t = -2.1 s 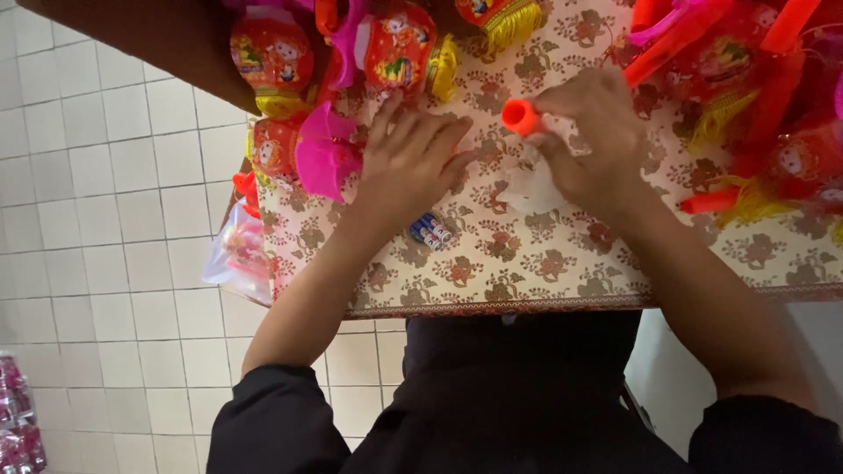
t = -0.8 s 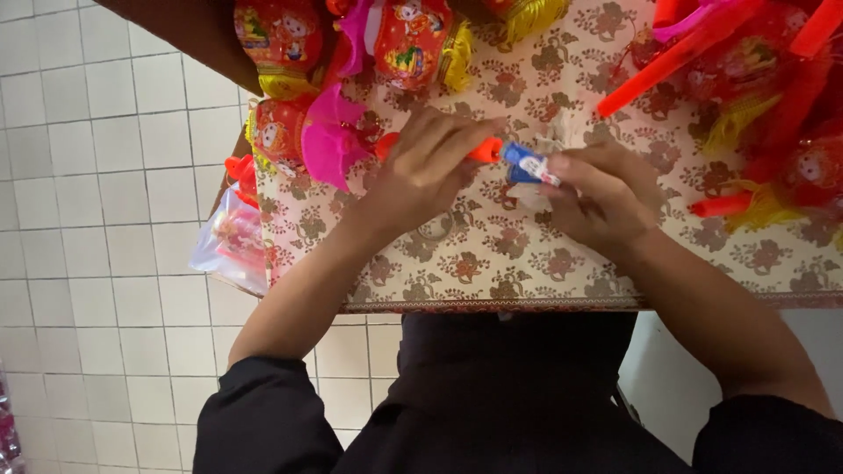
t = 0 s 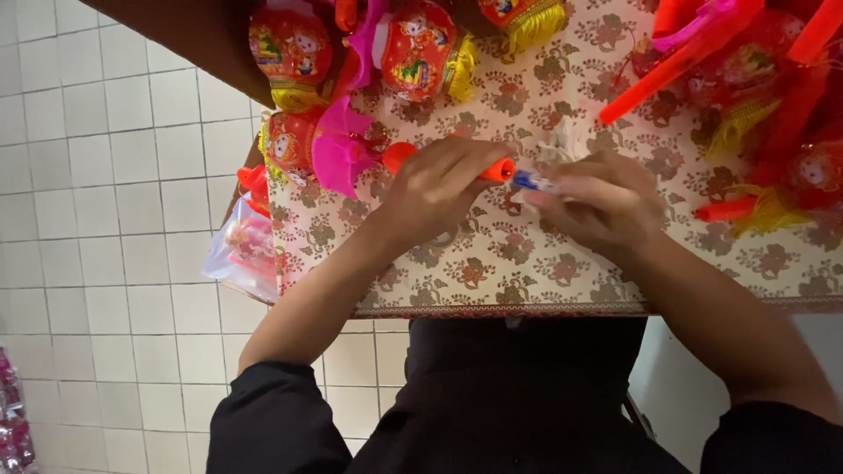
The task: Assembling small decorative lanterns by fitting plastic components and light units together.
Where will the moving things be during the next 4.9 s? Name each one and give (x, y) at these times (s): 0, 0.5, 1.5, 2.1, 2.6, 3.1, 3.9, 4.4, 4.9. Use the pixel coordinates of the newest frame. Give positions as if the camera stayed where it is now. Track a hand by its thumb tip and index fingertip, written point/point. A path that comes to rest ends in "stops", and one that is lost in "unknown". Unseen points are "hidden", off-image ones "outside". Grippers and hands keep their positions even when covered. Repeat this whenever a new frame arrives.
orange plastic handle tube: (458, 166) (458, 170) (545, 126) (543, 132) (546, 156) (543, 155) (546, 153) (541, 150) (539, 149)
orange handle cap: hidden hidden (468, 141) (474, 143) (482, 153) stops
blue and white battery: (535, 182) (507, 178) (495, 117) hidden hidden hidden hidden hidden hidden
left hand: (504, 176)/(510, 149) (509, 189)/(511, 157) (482, 151)/(473, 123) (467, 152)/(481, 132) (487, 166)/(488, 140) (489, 167)/(489, 146) stops
right hand: (534, 190)/(546, 176) (504, 199)/(521, 183) (541, 137)/(533, 116) (524, 127)/(518, 130) (516, 169)/(525, 140) (513, 168)/(524, 141) (515, 160)/(520, 137) (530, 138)/(528, 138) (531, 135)/(534, 142)

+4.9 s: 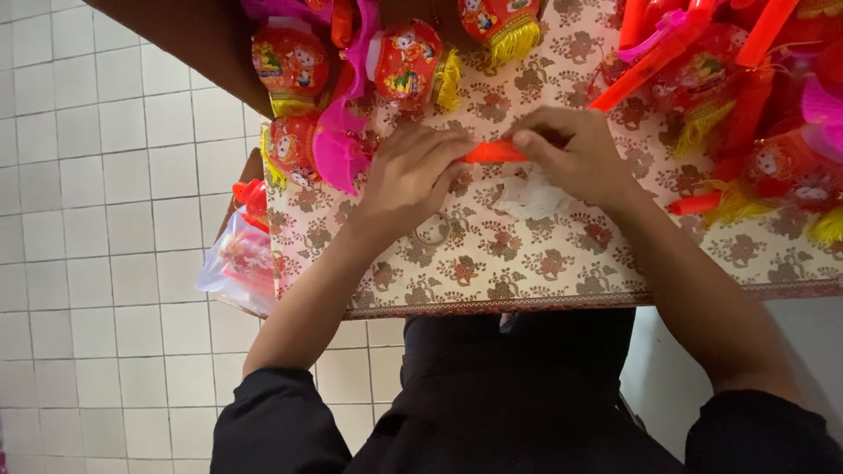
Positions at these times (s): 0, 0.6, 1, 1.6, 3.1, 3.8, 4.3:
orange plastic handle tube: (520, 151) (523, 155) (525, 151) (527, 141) (526, 129) (523, 139) (522, 137)
left hand: (471, 164)/(473, 148) (470, 165)/(472, 152) (472, 165)/(475, 151) (465, 159)/(468, 143) stops
right hand: (512, 138)/(516, 145) (513, 161)/(509, 139) (528, 126)/(519, 127) (544, 107)/(532, 123) (544, 116)/(541, 119) (565, 107)/(549, 142) (552, 128)/(533, 140)

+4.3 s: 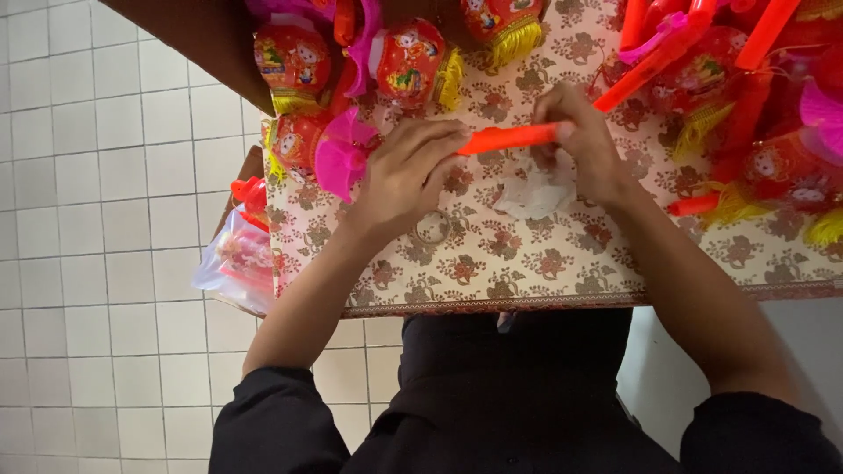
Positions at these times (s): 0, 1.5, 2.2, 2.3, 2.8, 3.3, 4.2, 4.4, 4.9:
orange plastic handle tube: (524, 136) (531, 132) (528, 130) (530, 136) (523, 144) (520, 151) (567, 116) (574, 96) (597, 101)
orange handle cap: (468, 144) (461, 143) (458, 139) (462, 145) (464, 148) (466, 153) (534, 94) (558, 49) (598, 29)
red lantern with pink canopy and yellow tassel: (306, 144) (306, 144) (306, 144) (306, 144) (306, 144) (306, 144) (384, 140) (414, 127) (469, 134)
left hand: (464, 156)/(467, 143) (465, 156)/(464, 132) (461, 150)/(461, 127) (460, 153)/(462, 132) (455, 151)/(464, 134) (462, 156)/(466, 138) (395, 123)/(413, 94) (433, 139)/(422, 81) (469, 184)/(445, 99)
right hand: (554, 127)/(535, 139) (538, 117)/(546, 123) (520, 138)/(532, 118) (527, 128)/(537, 139) (521, 126)/(520, 143) (496, 156)/(504, 144) (588, 80)/(570, 134) (578, 84)/(564, 85) (631, 72)/(578, 94)

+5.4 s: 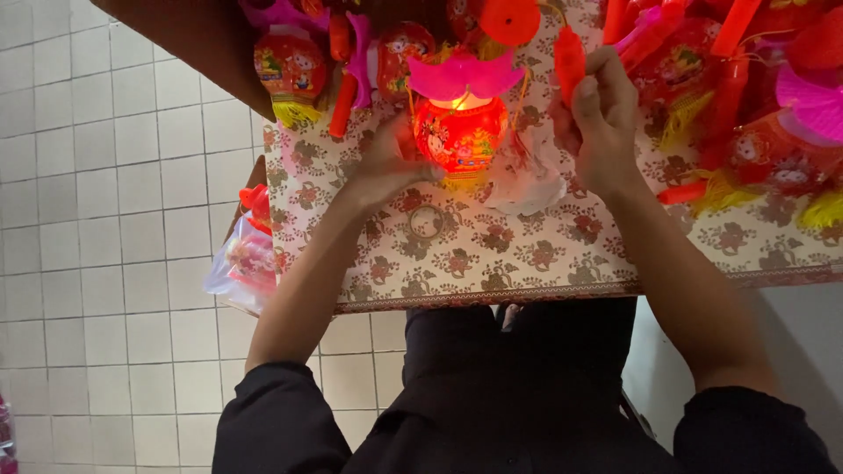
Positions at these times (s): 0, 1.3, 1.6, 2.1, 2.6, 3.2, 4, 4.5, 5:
orange plastic handle tube: (573, 87) (524, 117) (499, 118) (502, 117) (505, 116) (548, 93) (529, 123) (531, 140) (513, 151)
orange handle cap: (568, 43) (509, 70) hidden hidden hidden (536, 76) (486, 110) (489, 140) (472, 149)
red lantern with pink canopy and yellow tassel: (460, 129) (439, 134) (454, 161) (441, 137) (451, 154) (395, 131) (333, 164) stops
left hand: (448, 174)/(427, 107) (394, 166)/(448, 105) (405, 186)/(465, 124) (426, 165)/(440, 119) (414, 167)/(460, 126) (424, 175)/(386, 86) (336, 144)/(337, 72) (475, 161)/(467, 106) (463, 142)/(468, 138)
right hand: (585, 81)/(571, 92) (524, 113)/(509, 128) (488, 149)/(504, 98) (487, 175)/(497, 113) (500, 142)/(505, 130) (552, 94)/(541, 81) (512, 131)/(502, 93) (524, 129)/(513, 127) (492, 157)/(484, 142)

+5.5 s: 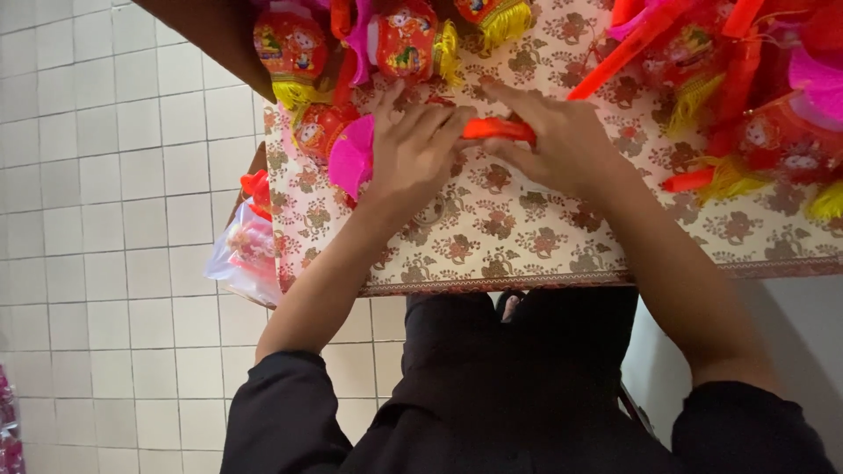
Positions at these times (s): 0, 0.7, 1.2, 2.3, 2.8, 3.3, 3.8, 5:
orange plastic handle tube: (516, 132) (516, 133) (513, 133) (510, 135) (506, 135) (509, 132) (519, 117) (467, 170)
orange handle cap: (472, 129) (472, 132) (472, 132) (463, 132) (464, 129) (463, 130) (445, 106) (421, 96)
left hand: (454, 126)/(468, 112) (448, 129)/(471, 119) (475, 131)/(473, 118) (476, 135)/(458, 121) (466, 130)/(460, 120) (447, 123)/(462, 120) (451, 114)/(443, 95) (429, 109)/(420, 87)
right hand: (485, 142)/(480, 102) (484, 135)/(488, 123) (488, 129)/(489, 123) (484, 140)/(484, 121) (488, 138)/(489, 123) (480, 131)/(492, 121) (501, 120)/(493, 95) (451, 178)/(430, 178)

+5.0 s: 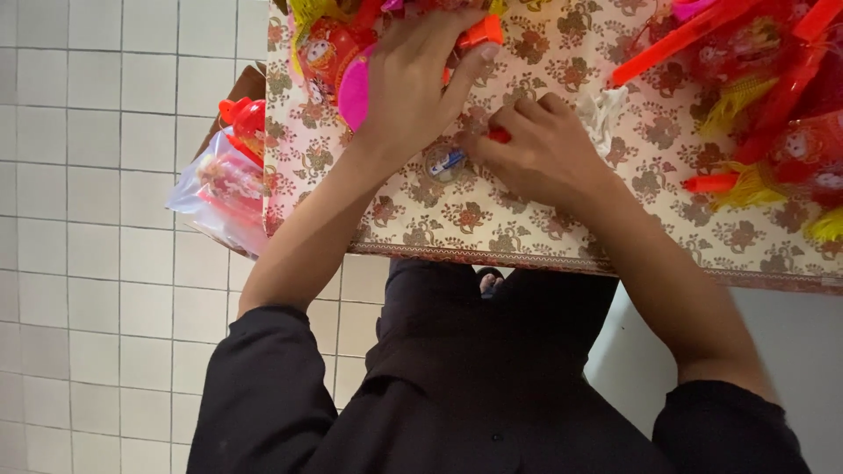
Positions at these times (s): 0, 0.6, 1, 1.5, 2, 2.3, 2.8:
orange plastic handle tube: (503, 132) (494, 129) (491, 127) (532, 94) (579, 67) (584, 70) (568, 103)
orange handle cap: (483, 32) (484, 35) (485, 37) (488, 43) (507, 71) (509, 77) (515, 91)
left hand: (490, 49)/(482, 21) (489, 45)/(485, 19) (494, 46)/(483, 27) (494, 46)/(493, 22) (512, 78)/(503, 58) (514, 87)/(506, 64) (514, 85)/(514, 78)
right hand: (482, 138)/(462, 133) (465, 149)/(458, 165) (468, 158)/(453, 169) (489, 108)/(488, 114) (537, 64)/(547, 65) (537, 65)/(540, 73) (539, 95)/(547, 68)

